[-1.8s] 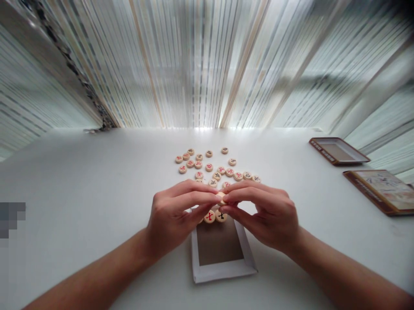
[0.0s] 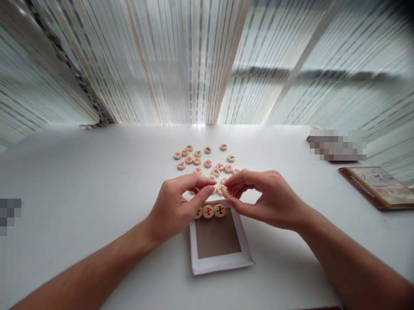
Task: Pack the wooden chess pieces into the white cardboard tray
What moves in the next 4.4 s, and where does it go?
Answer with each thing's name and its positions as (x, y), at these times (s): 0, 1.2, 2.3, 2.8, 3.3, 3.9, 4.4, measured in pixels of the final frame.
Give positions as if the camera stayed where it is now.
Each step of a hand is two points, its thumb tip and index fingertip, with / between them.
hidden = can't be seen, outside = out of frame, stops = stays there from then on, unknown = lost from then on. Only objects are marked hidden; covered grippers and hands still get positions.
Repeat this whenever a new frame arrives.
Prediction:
wooden chess piece with red 相 character: (226, 191) (232, 212) (230, 208) stops
wooden chess piece with red 士 character: (208, 211) (208, 211) (208, 211) (208, 211) (212, 229) (209, 212) (209, 212)
left hand: (214, 187)/(218, 186) (212, 192)/(217, 191) (215, 232)/(209, 222) (216, 230)/(213, 219) (214, 227)/(218, 221) (207, 212)/(207, 209) (206, 211)/(206, 209)
right hand: (227, 199)/(227, 196) (233, 214)/(231, 215) (224, 217)/(219, 213) (223, 214)/(222, 212) (223, 214)/(225, 213) (222, 215)/(224, 209) (221, 213)/(221, 212)

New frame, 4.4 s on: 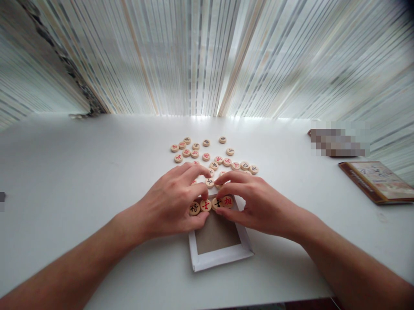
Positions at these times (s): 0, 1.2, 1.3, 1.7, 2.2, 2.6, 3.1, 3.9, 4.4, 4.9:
wooden chess piece with red 相 character: (186, 153) (186, 153) (186, 153) (186, 153) (185, 155) (187, 157) (210, 183) (219, 183) stops
left hand: (203, 204)/(203, 202) (157, 145)/(159, 152) (158, 146)/(160, 151) (180, 154)/(184, 150) (186, 157)/(187, 156) (191, 157)/(191, 155) (225, 191)/(208, 185) (221, 188)/(225, 182) (219, 186)/(224, 180) (227, 192)/(225, 175)
right hand: (219, 207)/(219, 206) (237, 158)/(236, 160) (236, 159)/(234, 161) (231, 161)/(230, 163) (231, 163)/(230, 166) (231, 163)/(229, 166) (219, 185)/(217, 196) (215, 191)/(213, 187) (217, 191)/(214, 185) (218, 190)/(214, 177)

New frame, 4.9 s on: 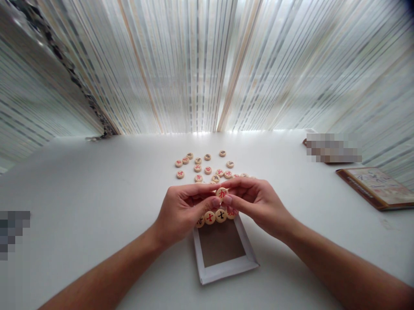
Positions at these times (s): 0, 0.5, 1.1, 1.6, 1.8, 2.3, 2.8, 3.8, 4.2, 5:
wooden chess piece with red 相 character: (222, 194) (224, 195) (224, 196) (225, 198) (223, 199) (221, 194) (220, 192) (222, 196) (226, 205) (226, 207)
left hand: (228, 204)/(226, 188) (225, 205)/(230, 192) (224, 199)/(226, 186) (230, 211)/(233, 191) (232, 214)/(227, 191) (219, 200)/(221, 191) (221, 198)/(219, 184) (225, 208)/(227, 185) (227, 210)/(231, 197) (226, 213)/(229, 200)
right hand: (221, 202)/(216, 191) (217, 207)/(223, 202) (217, 214)/(219, 197) (217, 207)/(224, 208) (218, 208)/(220, 208) (224, 199)/(219, 193) (222, 202)/(219, 185) (222, 200)/(226, 213) (217, 223)/(224, 211) (218, 226)/(229, 213)

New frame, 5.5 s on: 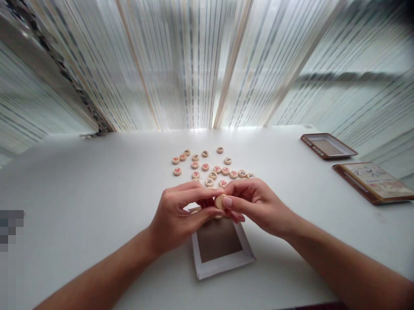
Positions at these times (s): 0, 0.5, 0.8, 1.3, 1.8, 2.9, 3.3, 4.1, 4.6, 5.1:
wooden chess piece with red 相 character: (221, 201) (220, 198) (223, 199) (231, 196) (230, 208) stops
left hand: (224, 210)/(228, 194) (215, 201)/(221, 198) (214, 205)/(222, 203) (199, 185)/(205, 181) (200, 185)/(207, 185) (186, 172)/(191, 170) (179, 167)/(183, 170) (179, 166)/(182, 168) (180, 168)/(184, 170) (183, 170)/(186, 173)
right hand: (218, 205)/(225, 212) (218, 210)/(212, 195) (220, 214)/(213, 200) (233, 201)/(228, 196) (233, 212)/(229, 212) (242, 172)/(243, 177) (246, 167)/(246, 174) (244, 170)/(245, 179) (243, 170)/(245, 180) (242, 172)/(245, 184)

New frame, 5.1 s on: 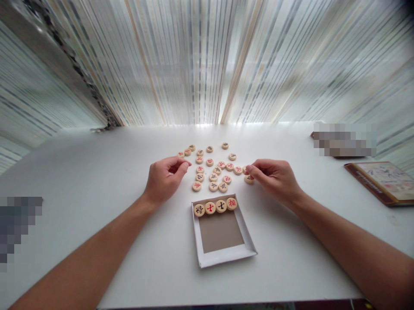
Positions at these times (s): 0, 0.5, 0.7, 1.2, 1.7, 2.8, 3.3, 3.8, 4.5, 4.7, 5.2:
left hand: (187, 164)/(190, 167) (187, 165)/(190, 168) (187, 165)/(190, 168) (188, 165)/(190, 168) (188, 165)/(191, 168) (189, 166)/(191, 170) (189, 165)/(192, 170) (191, 167)/(193, 170) (172, 154)/(177, 160) stops
right hand: (246, 167)/(249, 180) (244, 168)/(249, 180) (244, 168)/(248, 181) (244, 168)/(247, 181) (243, 169)/(246, 181) (243, 170)/(244, 181) (243, 170)/(245, 182) (240, 174)/(237, 178) (252, 159)/(244, 161) (252, 159)/(245, 161) (255, 154)/(249, 154)

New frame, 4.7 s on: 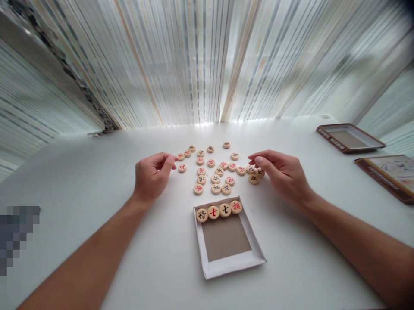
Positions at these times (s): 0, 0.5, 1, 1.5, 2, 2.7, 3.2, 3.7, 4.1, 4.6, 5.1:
wooden chess piece with black 象 character: (226, 145) (226, 145) (226, 145) (224, 147) (201, 166) (199, 184) (194, 186) (196, 184) (196, 181) (202, 188) (195, 186)
left hand: (173, 158)/(177, 162) (173, 159)/(175, 162) (176, 160)/(178, 163) (177, 160)/(182, 164) (191, 164)/(196, 168) (213, 184)/(214, 181) (217, 186)/(218, 181) (214, 182)/(218, 178) (217, 185)/(218, 174) (218, 193)/(225, 182) (217, 188)/(218, 174)
right hand: (255, 159)/(248, 161) (259, 153)/(251, 154) (253, 158)/(251, 158) (225, 146)/(228, 141) (208, 168)/(212, 162) (212, 187)/(213, 177) (211, 188)/(213, 180) (216, 182)/(214, 174) (212, 188)/(214, 174) (211, 197)/(221, 186) (214, 188)/(214, 175)

